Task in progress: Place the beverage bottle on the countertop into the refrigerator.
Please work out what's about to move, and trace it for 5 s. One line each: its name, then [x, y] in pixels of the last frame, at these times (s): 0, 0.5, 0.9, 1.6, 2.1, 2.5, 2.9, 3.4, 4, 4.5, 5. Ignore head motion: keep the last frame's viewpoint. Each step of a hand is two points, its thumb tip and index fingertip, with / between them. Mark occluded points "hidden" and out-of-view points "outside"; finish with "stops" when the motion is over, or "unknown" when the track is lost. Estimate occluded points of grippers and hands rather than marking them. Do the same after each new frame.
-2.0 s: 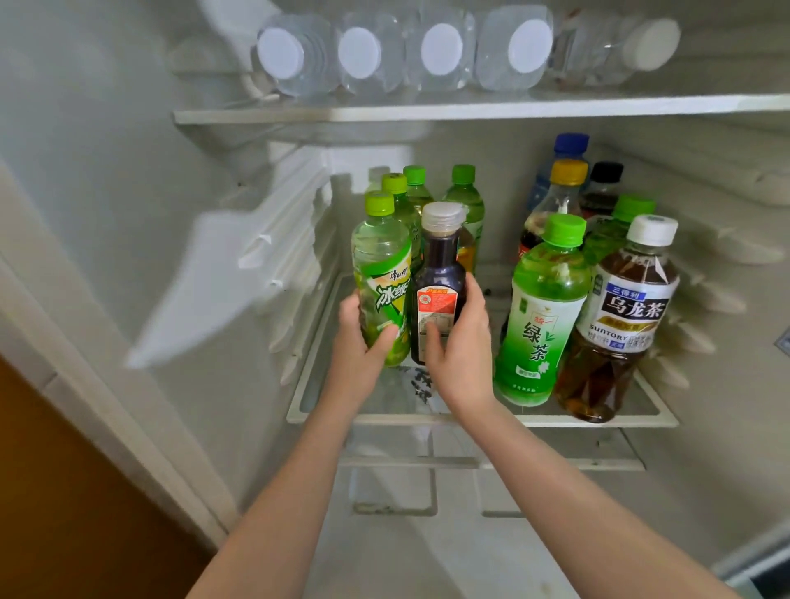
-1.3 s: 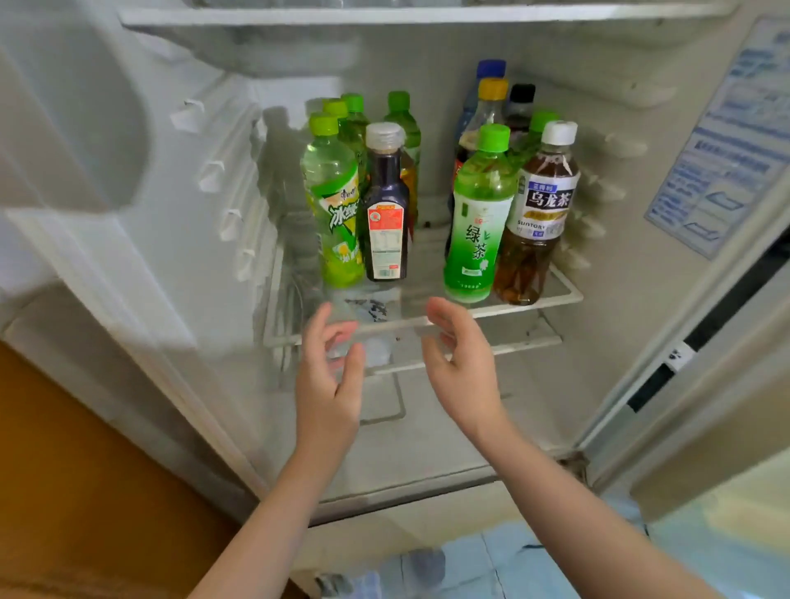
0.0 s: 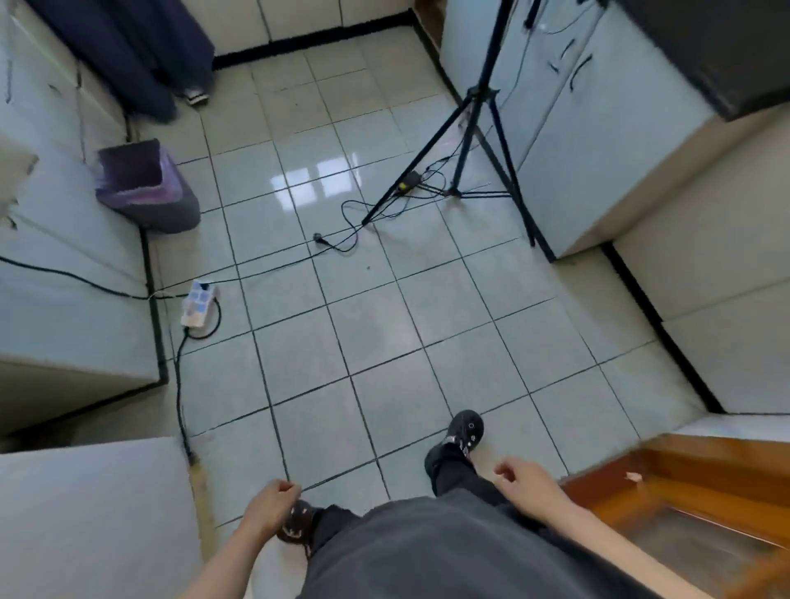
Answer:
green iced tea bottle with lime cap: hidden outside outside outside outside outside outside outside outside [778, 207] [609, 293]
cola bottle with yellow cap: hidden hidden outside outside outside outside outside outside outside outside [721, 206]
left hand: [297, 493]/[296, 506] [528, 334]/[515, 332] [581, 252]/[568, 259] [740, 173]/[734, 180] outside outside outside outside outside outside [671, 206]/[645, 216]
right hand: [497, 477]/[495, 473] [670, 445]/[656, 441] [691, 414]/[682, 422] outside/[789, 252] outside outside outside outside outside outside [774, 120]/[740, 137]

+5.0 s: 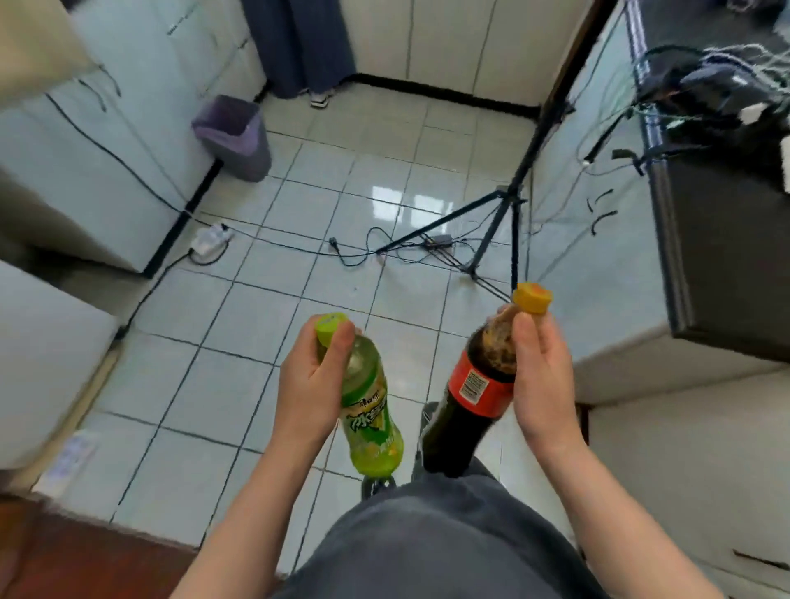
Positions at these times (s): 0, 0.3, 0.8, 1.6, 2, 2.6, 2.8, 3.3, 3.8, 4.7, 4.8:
green iced tea bottle with lime cap: [363, 399] [235, 430] outside outside outside outside outside outside outside outside outside
cola bottle with yellow cap: [481, 383] [320, 343] [11, 270] outside outside outside outside outside outside outside outside
left hand: [347, 324]/[357, 328] [155, 370]/[179, 375] outside outside unknown
right hand: [515, 316]/[492, 316] [297, 273]/[286, 282] outside outside outside unknown

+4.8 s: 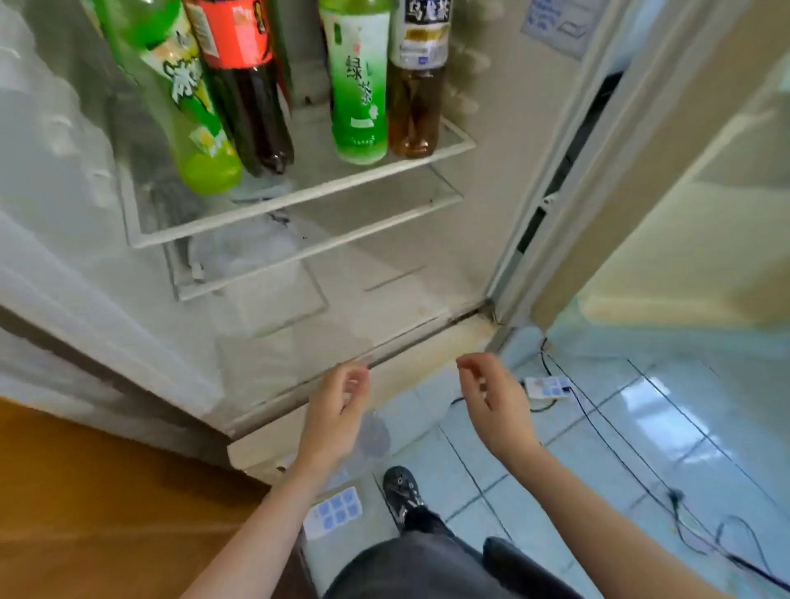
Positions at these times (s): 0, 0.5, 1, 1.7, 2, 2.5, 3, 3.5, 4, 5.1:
left hand: [368, 373]/[373, 372] outside outside outside outside unknown
right hand: [464, 369]/[456, 361] outside outside unknown

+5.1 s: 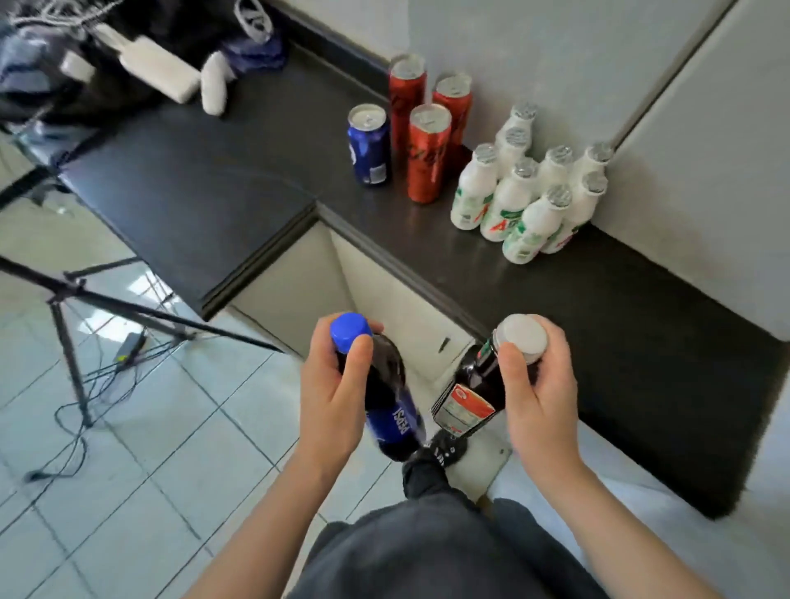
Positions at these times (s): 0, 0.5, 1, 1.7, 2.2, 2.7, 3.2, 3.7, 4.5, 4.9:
Pepsi bottle with blue cap: [381, 393] outside outside outside outside hidden hidden hidden hidden hidden
dark square bottle with white cap: [484, 383] [204, 577] outside outside hidden hidden hidden hidden hidden hidden
left hand: [361, 338]/[375, 328] outside outside unknown
right hand: [500, 344]/[506, 321] outside/[92, 591] outside unknown

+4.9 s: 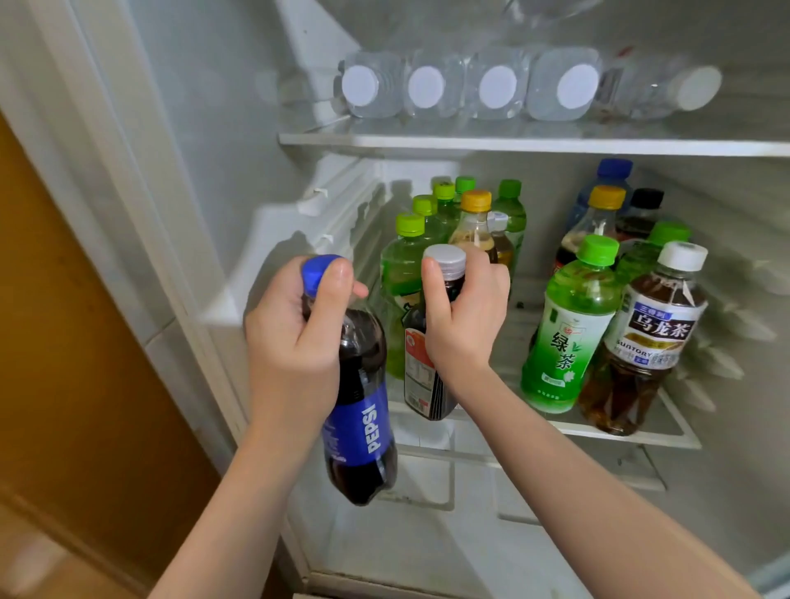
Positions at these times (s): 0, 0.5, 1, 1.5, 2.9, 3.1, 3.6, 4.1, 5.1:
Pepsi bottle with blue cap: [353, 389] [365, 391] [434, 392] [521, 379] [584, 299] [586, 295] [575, 294] [559, 270] [558, 249]
dark square bottle with white cap: [433, 336] [428, 333] [435, 317] stops
cola bottle with yellow cap: [589, 235] [589, 235] [589, 235] [589, 235] [589, 235] [589, 235] [583, 259] [589, 276] [588, 276]
left hand: [334, 266]/[357, 289] [347, 268]/[369, 290] [420, 273]/[437, 296] [501, 267]/[514, 285] [581, 195]/[566, 215] [584, 194]/[565, 207] [562, 282]/[573, 205] [570, 244]/[552, 195] [577, 189]/[561, 184]
right hand: [434, 257]/[442, 257] [436, 256]/[445, 234] [549, 308]/[543, 286] [543, 333]/[681, 296] [672, 276]/[692, 239] [667, 225]/[655, 205] [598, 199]/[587, 179] [617, 201]/[608, 181] [615, 202]/[599, 178]

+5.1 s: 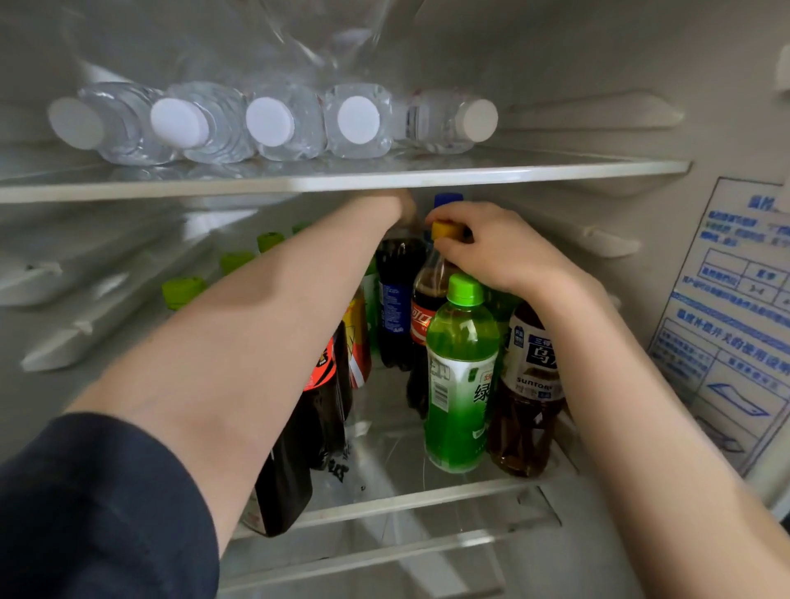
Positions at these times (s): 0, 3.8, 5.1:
Pepsi bottle with blue cap: [399, 290] [389, 280] [380, 271]
left hand: [413, 224]/[401, 220] [335, 242]/[349, 239] [400, 240]/[389, 212]
right hand: [437, 235]/[419, 213] [426, 239]/[415, 206] [419, 240]/[407, 212]

